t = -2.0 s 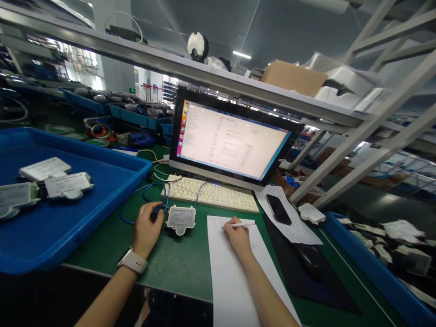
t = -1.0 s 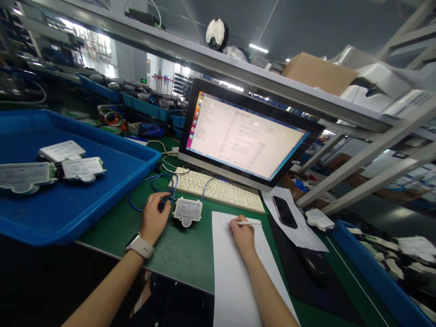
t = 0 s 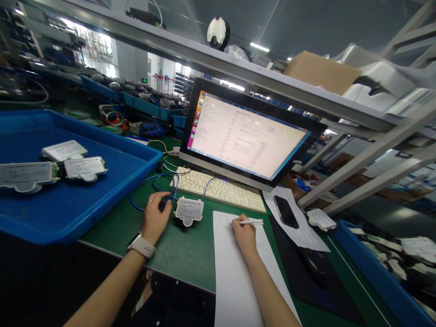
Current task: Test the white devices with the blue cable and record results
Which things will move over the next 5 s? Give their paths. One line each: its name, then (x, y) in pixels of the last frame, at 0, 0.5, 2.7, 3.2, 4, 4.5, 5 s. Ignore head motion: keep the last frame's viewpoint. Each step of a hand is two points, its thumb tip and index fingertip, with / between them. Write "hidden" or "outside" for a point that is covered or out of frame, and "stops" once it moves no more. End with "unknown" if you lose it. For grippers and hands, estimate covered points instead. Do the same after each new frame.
white pen: (249, 222) (256, 219) (252, 234) stops
blue cable with probe: (166, 200) (165, 201) hidden (161, 190) stops
white labeled device: hidden hidden hidden (378, 248) (202, 217) (182, 210) (183, 208)
right hand: (235, 221)/(237, 226) (247, 216)/(247, 225) (403, 264)/(404, 259) (379, 248)/(387, 246) (221, 220)/(219, 213) (203, 216)/(206, 210) (280, 214)/(275, 215)

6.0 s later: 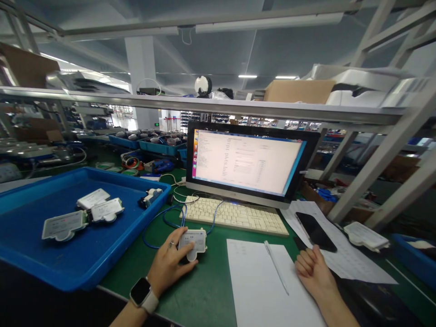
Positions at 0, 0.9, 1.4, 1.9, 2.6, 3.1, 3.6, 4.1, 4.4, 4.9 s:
left hand: (193, 257)/(193, 244) (193, 257)/(193, 244) (193, 257)/(193, 244) (193, 257)/(193, 244) (193, 258)/(193, 245) (193, 258)/(193, 244) (193, 258)/(193, 244) (193, 258)/(193, 244) (193, 259)/(193, 243) (172, 241)/(175, 225)

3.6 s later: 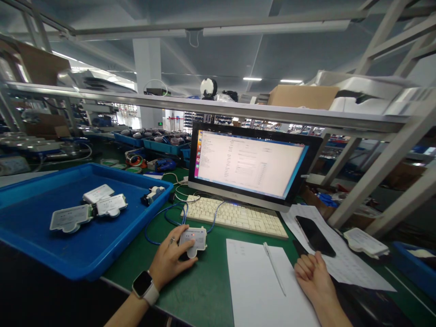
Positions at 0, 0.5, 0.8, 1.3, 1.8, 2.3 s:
blue cable with probe: (172, 222) (172, 222) (172, 222) (172, 222) (174, 235) (193, 225)
left hand: (193, 256)/(193, 242) (193, 256)/(194, 243) (193, 258)/(194, 241) (173, 239)/(177, 223) (173, 236)/(177, 231) (188, 231)/(188, 222)

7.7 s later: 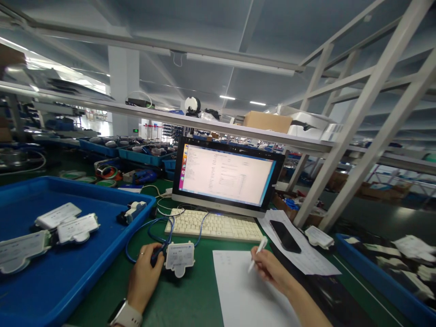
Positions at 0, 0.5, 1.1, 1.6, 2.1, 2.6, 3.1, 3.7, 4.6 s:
white pen: (258, 254) (260, 261) (261, 262) (244, 261) (242, 264) (244, 264) (244, 263) (256, 256) (261, 259)
right hand: (250, 253)/(255, 260) (243, 255)/(243, 259) (245, 255)/(242, 256) (230, 260)/(234, 265) (231, 263)/(234, 269) (232, 263)/(234, 270) (232, 262)/(236, 269) (244, 250)/(249, 256) (254, 250)/(256, 259)

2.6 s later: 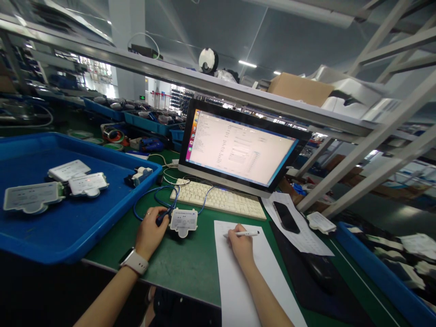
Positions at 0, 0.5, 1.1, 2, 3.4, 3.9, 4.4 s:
white pen: (243, 234) (243, 233) (256, 230) (261, 233) (261, 233) (248, 234) (248, 234)
right hand: (231, 232)/(233, 237) (232, 231)/(235, 237) (245, 223)/(249, 228) (255, 224)/(255, 232) (244, 225)/(244, 226) (236, 232)/(237, 238) (235, 233)/(236, 238)

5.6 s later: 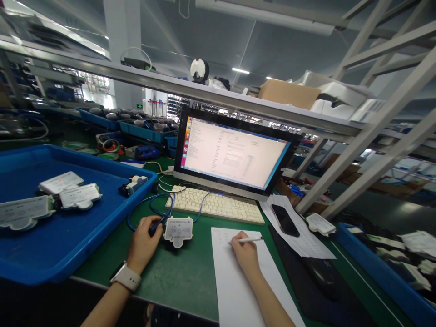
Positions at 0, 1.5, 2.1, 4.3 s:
right hand: (234, 239)/(235, 245) (235, 239)/(236, 245) (236, 240)/(237, 246) (292, 244)/(285, 259)

